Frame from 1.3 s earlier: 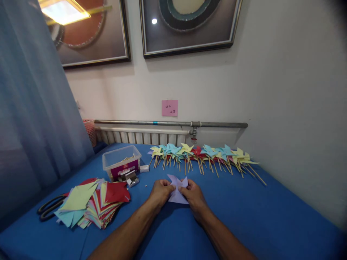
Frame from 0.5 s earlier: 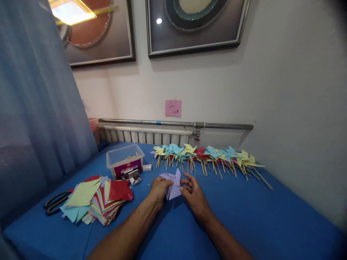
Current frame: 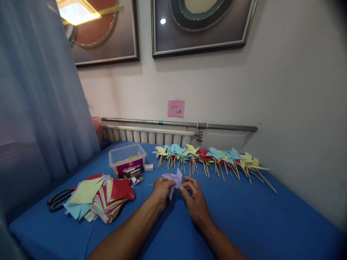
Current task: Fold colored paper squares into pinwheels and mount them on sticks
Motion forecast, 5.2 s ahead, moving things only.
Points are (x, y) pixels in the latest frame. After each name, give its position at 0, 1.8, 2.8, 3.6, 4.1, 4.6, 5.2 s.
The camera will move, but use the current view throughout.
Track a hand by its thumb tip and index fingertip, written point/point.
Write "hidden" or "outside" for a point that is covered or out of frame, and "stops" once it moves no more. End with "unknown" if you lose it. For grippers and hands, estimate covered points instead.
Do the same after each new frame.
purple paper pinwheel: (175, 181) (188, 192) (181, 188) stops
left hand: (177, 181)/(172, 183) (188, 190)/(186, 190) (183, 189)/(179, 190) (145, 182)/(148, 183) (148, 182)/(150, 183) (151, 180)/(150, 182) (150, 179)/(151, 180)
right hand: (181, 186)/(179, 189) (190, 178)/(188, 184) (181, 187)/(178, 186) (183, 186)/(180, 186) stops

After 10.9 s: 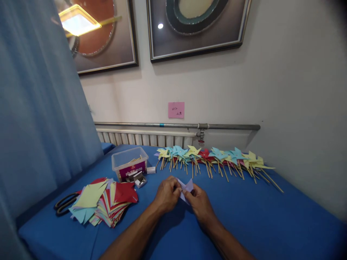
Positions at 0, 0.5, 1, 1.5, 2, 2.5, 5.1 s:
left hand: (179, 188)/(179, 192) (178, 188)/(180, 189) (182, 185)/(178, 187) (184, 192)/(183, 190) stops

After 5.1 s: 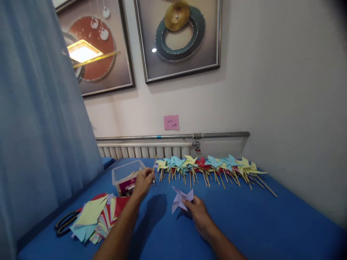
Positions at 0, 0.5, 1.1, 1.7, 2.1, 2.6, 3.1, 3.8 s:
thin wooden stick: hidden (164, 183) (171, 186) (174, 201) stops
right hand: (180, 198)/(180, 195) (183, 195)/(184, 194) stops

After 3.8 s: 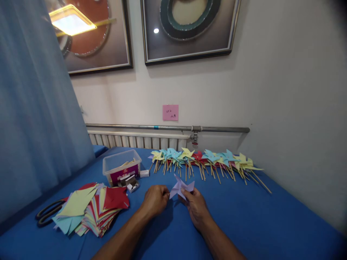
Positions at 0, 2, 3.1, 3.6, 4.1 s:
purple paper pinwheel: (181, 188) (182, 187) (184, 185) (184, 186) (193, 181)
thin wooden stick: (169, 193) (170, 194) (174, 197) (171, 208) (181, 196)
left hand: (166, 195)/(169, 199) (167, 195)/(170, 199) (174, 198)/(172, 202) (178, 202)/(175, 204) (171, 208)/(173, 208)
right hand: (180, 187)/(182, 185) (180, 188)/(182, 187) (183, 186)/(186, 184) (183, 186)/(185, 184) (193, 181)/(197, 182)

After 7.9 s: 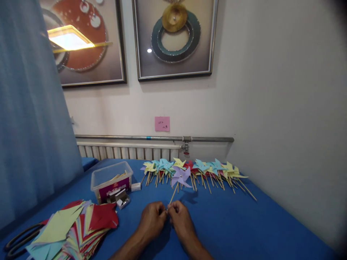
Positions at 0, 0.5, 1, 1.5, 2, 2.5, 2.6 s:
purple paper pinwheel: (181, 177) (173, 164) (187, 163) stops
thin wooden stick: (174, 194) (169, 182) (186, 176) (186, 181) stops
left hand: (165, 210)/(165, 216) (164, 191)/(164, 196) (184, 184)/(182, 186) (180, 184)/(179, 189) (154, 204)/(154, 210) (140, 208)/(140, 210) (126, 212)/(125, 208)
right hand: (168, 203)/(168, 209) (159, 223)/(155, 225) unknown

